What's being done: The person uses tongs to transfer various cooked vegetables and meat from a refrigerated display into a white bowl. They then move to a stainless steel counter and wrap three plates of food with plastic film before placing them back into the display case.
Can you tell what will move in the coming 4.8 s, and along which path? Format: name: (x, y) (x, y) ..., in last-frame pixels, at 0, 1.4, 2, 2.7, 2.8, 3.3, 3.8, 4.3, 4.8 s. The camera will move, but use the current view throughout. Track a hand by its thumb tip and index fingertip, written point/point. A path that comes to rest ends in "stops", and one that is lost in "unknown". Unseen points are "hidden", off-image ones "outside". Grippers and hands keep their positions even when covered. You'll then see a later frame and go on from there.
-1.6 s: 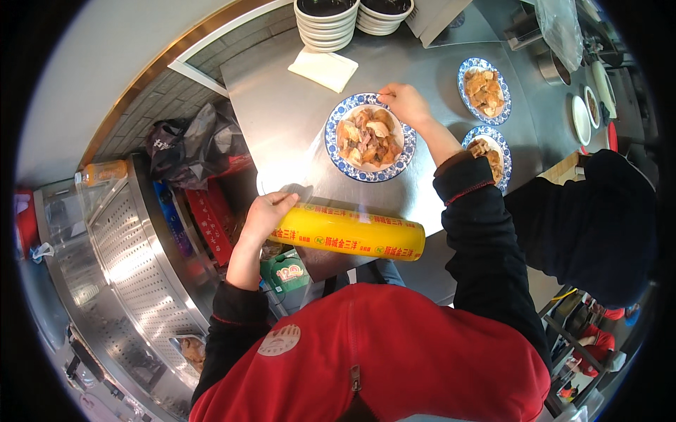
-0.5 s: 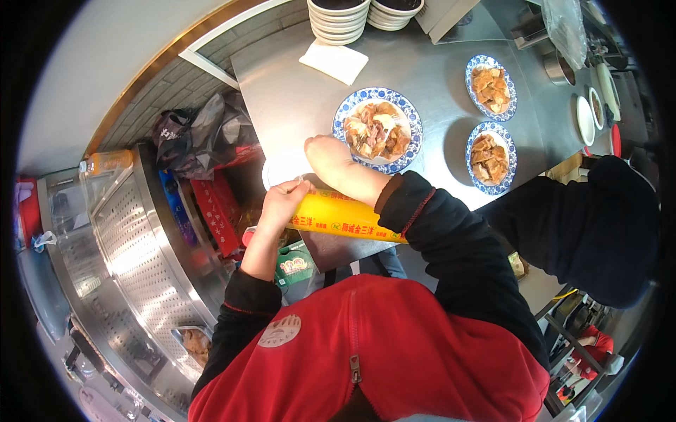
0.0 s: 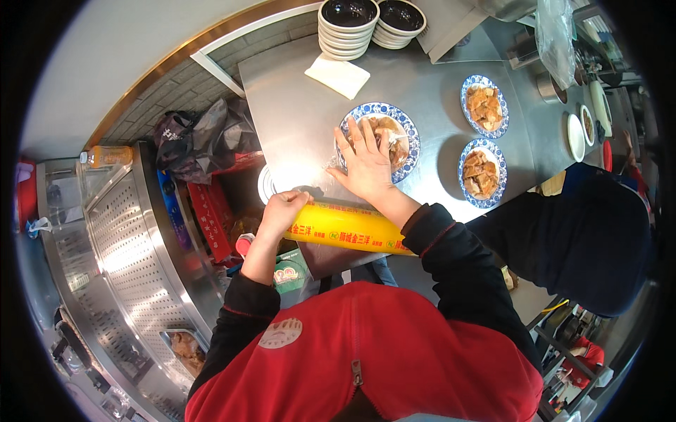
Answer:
yellow plastic wrap roll: (351, 228) (276, 272) (348, 255) (414, 225) (416, 227) (416, 218) (426, 220) (427, 221) (437, 222)
blue-patterned plate of chicken: (378, 143) (364, 138) (329, 127) stops
blue-patterned plate of chicken: (482, 173) (482, 173) (482, 173) (460, 171) (466, 174) (472, 174) stops
left hand: (306, 194)/(308, 202) (209, 291)/(216, 292) (296, 237)/(298, 239) (400, 182)/(397, 179) (403, 186)/(401, 181) (410, 187)/(409, 189) (415, 177)/(413, 180) (416, 174)/(415, 177) (418, 185)/(419, 189)
right hand: (333, 168)/(339, 130) (347, 176)/(328, 148) (402, 188)/(405, 166) (493, 174)/(488, 178) (489, 188)/(490, 186) (434, 211)/(438, 205) (468, 233)/(470, 226) (480, 244)/(485, 237) (505, 275)/(507, 272)

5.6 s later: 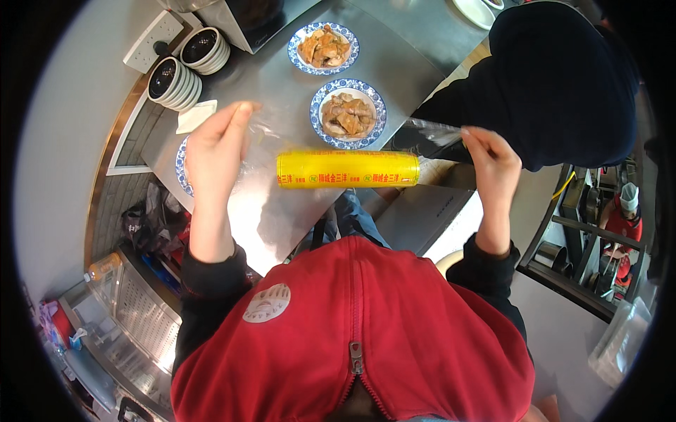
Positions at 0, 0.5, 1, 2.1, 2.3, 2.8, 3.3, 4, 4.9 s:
yellow plastic wrap roll: (348, 170) (347, 169) (347, 169) (347, 169) (347, 169) (327, 189) (325, 190) (322, 195) (319, 189)
blue-patterned plate of chicken: (348, 114) (348, 114) (338, 119) (330, 127) (329, 125) (338, 130) (333, 120) stops
left hand: (246, 108)/(254, 110) (299, 88)/(291, 75) (296, 114)/(282, 96) (293, 124)/(296, 145) (286, 167)/(269, 163) (281, 171)/(272, 164) (277, 166)/(278, 171) (279, 171)/(278, 177) (277, 168)/(278, 177)
right hand: (467, 133)/(468, 129) (387, 84)/(391, 79) (365, 97)/(366, 92) (353, 106)/(364, 115) (340, 88)/(346, 84) (349, 97)/(352, 96) (324, 106)/(323, 96) (285, 161)/(286, 161) (268, 136)/(275, 134)

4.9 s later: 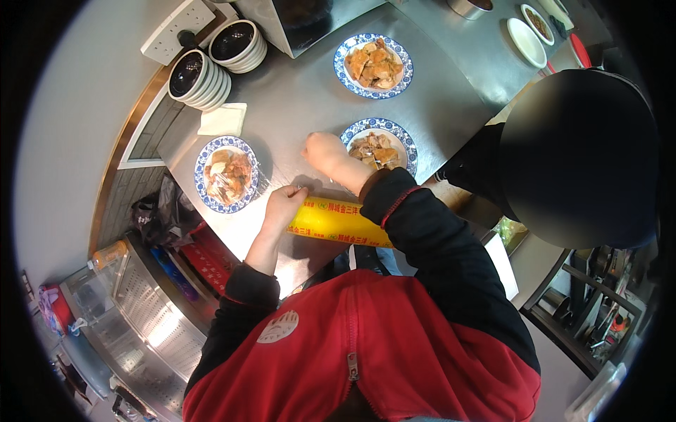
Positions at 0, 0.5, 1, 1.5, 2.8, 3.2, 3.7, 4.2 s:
yellow plastic wrap roll: (349, 223) (360, 223) (347, 236) (327, 260) (360, 207) (416, 167) (422, 160) (423, 155)
blue-patterned plate of chicken: (378, 153) (376, 160) (377, 160) (376, 157) (317, 129) stops
blue-patterned plate of chicken: (373, 66) (373, 66) (373, 66) (373, 66) (367, 70) (403, 76) (435, 72) (435, 72)
left hand: (305, 189)/(304, 197) (307, 191)/(304, 197) (289, 212)/(290, 219) (262, 259)/(266, 264) (287, 184)/(286, 191) (390, 121)/(384, 128) (396, 112)/(393, 110) (389, 105)/(389, 109)
right hand: (300, 153)/(307, 151) (397, 130)/(397, 133) (403, 135)/(401, 136) (409, 139)/(407, 140) (399, 67)/(396, 73) (431, 81)/(428, 89) (413, 119)/(416, 114) (449, 139)/(449, 133)

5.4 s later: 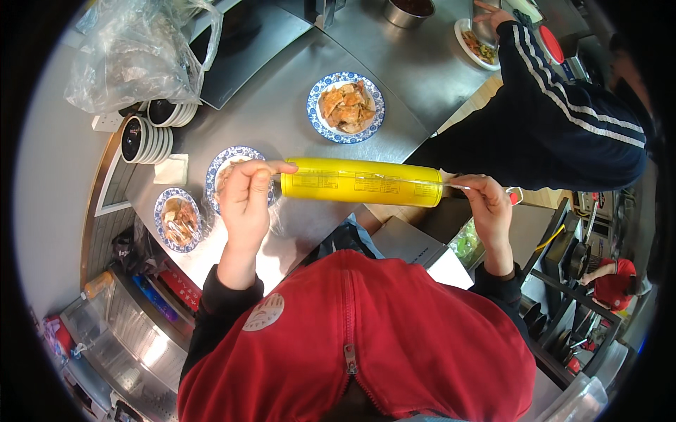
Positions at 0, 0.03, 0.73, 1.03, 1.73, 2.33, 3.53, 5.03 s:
yellow plastic wrap roll: (361, 181) (361, 184) (356, 166) (354, 164) (354, 164) (354, 164) (358, 177) (358, 180)
left hand: (264, 171)/(272, 172) (264, 172)/(271, 173) (249, 105)/(252, 100) (276, 55)/(279, 46) (306, 88)/(299, 89) (302, 132)/(277, 120) (300, 164)/(302, 168) (298, 173)/(300, 179)
right hand: (464, 186)/(460, 184) (466, 188)/(462, 185) (472, 112)/(471, 108) (431, 58)/(426, 57) (369, 86)/(375, 79) (371, 79)/(379, 85) (310, 116)/(303, 103) (299, 151)/(299, 146)

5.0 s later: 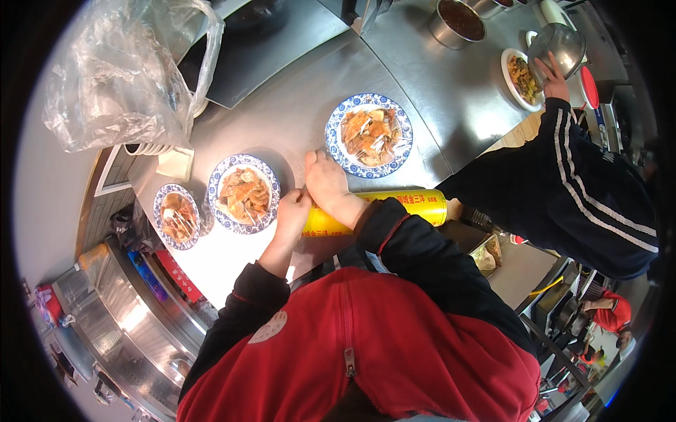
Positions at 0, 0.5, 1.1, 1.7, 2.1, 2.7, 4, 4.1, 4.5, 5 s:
yellow plastic wrap roll: (370, 209) (373, 205) (376, 223) (344, 251) (255, 289) (144, 159) (163, 136) stops
blue-patterned plate of chicken: (369, 135) (369, 135) (385, 142) (389, 130) (383, 130) (379, 140) (328, 240) (302, 259) (243, 303) (250, 303)
left hand: (309, 189)/(310, 195) (306, 205)/(311, 214) (308, 228)/(313, 235) (283, 260)/(287, 266) (183, 304)/(187, 304) (122, 152)/(120, 151) (278, 198)/(300, 190) (256, 219)/(280, 207) (208, 268)/(233, 253) (205, 286)/(232, 271)
right hand: (313, 167)/(313, 160) (311, 158)/(310, 154) (321, 120)/(322, 113) (325, 108)/(322, 102) (321, 118)/(321, 112) (392, 171)/(395, 163) (394, 225)/(387, 224) (380, 233)/(377, 234) (324, 275)/(325, 279) (300, 262)/(285, 254)

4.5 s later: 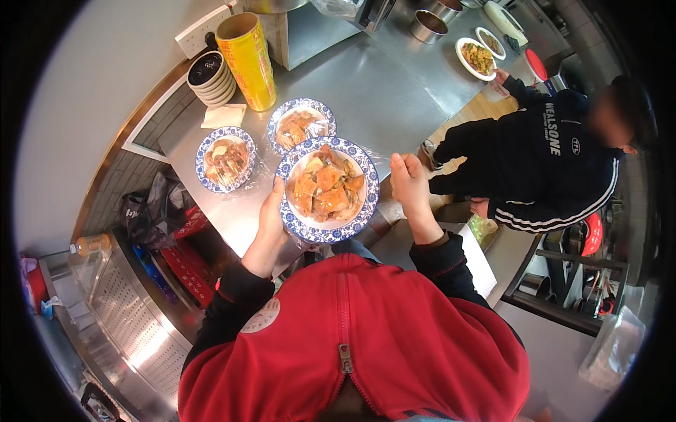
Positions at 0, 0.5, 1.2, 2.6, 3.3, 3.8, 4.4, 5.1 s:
blue-patterned plate of chicken: (326, 190) (330, 195) (305, 198) (307, 173) (325, 177) (316, 162) (359, 169) (380, 125)
left hand: (278, 176)/(297, 174) (279, 187)/(302, 181) (256, 204)/(285, 197) (264, 134)/(287, 145) (281, 145)/(299, 150) (268, 145)/(289, 146) (321, 163)/(336, 163) (358, 133)/(350, 139)
right hand: (395, 155)/(393, 166) (359, 179)/(344, 173) (353, 178)/(325, 176) (370, 200)/(336, 198) (366, 194)/(360, 189) (343, 197)/(343, 191) (440, 206)/(417, 188) (356, 165)/(354, 162)

